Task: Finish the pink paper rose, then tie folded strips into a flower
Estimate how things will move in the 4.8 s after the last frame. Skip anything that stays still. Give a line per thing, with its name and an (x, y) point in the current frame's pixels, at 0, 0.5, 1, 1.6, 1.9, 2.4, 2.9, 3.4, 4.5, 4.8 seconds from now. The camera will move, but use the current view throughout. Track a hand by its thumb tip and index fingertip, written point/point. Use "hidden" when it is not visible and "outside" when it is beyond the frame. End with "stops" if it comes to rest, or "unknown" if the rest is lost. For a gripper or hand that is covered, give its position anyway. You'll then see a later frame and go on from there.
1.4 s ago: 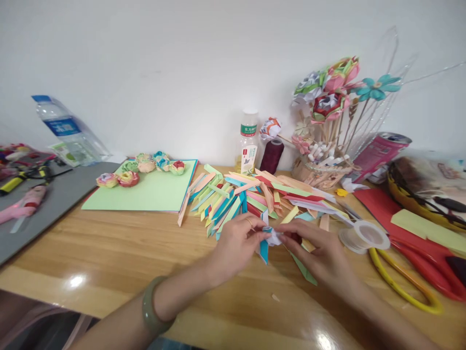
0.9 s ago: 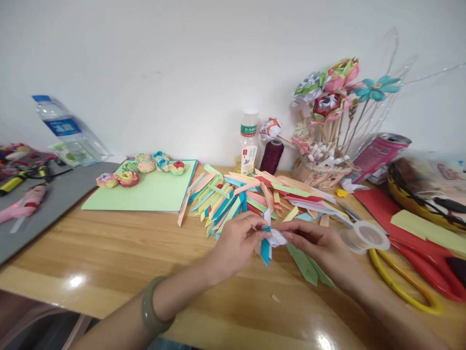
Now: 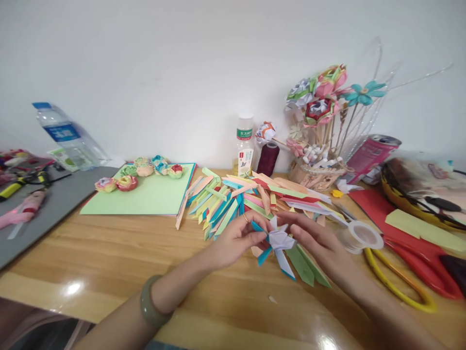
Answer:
bundle of folded lavender and blue paper strips: (275, 240) (270, 244) (264, 238) (267, 237) (268, 236) (274, 242) (277, 246) (270, 246) (266, 253) (267, 253)
left hand: (270, 236)/(266, 234) (274, 240)/(271, 231) (267, 236)/(267, 225) (265, 238)/(275, 227) (263, 236)/(276, 228) (268, 241)/(279, 234) (273, 247)/(279, 242) (273, 245)/(263, 245) (265, 251)/(266, 242) (268, 251)/(266, 241)
right hand: (289, 226)/(277, 217) (279, 239)/(274, 225) (283, 236)/(272, 227) (285, 245)/(270, 232) (286, 246)/(270, 234) (284, 245)/(276, 243) (282, 250)/(283, 254) (276, 241)/(280, 245) (267, 246)/(265, 244) (268, 246)/(268, 244)

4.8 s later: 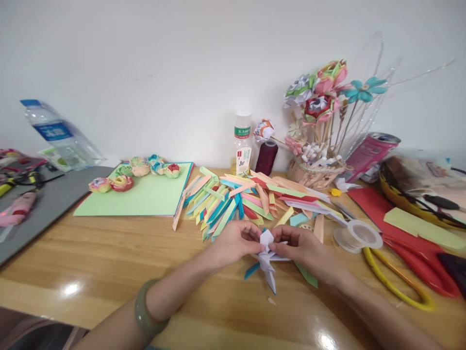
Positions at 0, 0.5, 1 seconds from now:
left hand: (267, 252)/(264, 241) (263, 246)/(260, 241) (261, 244)/(265, 239)

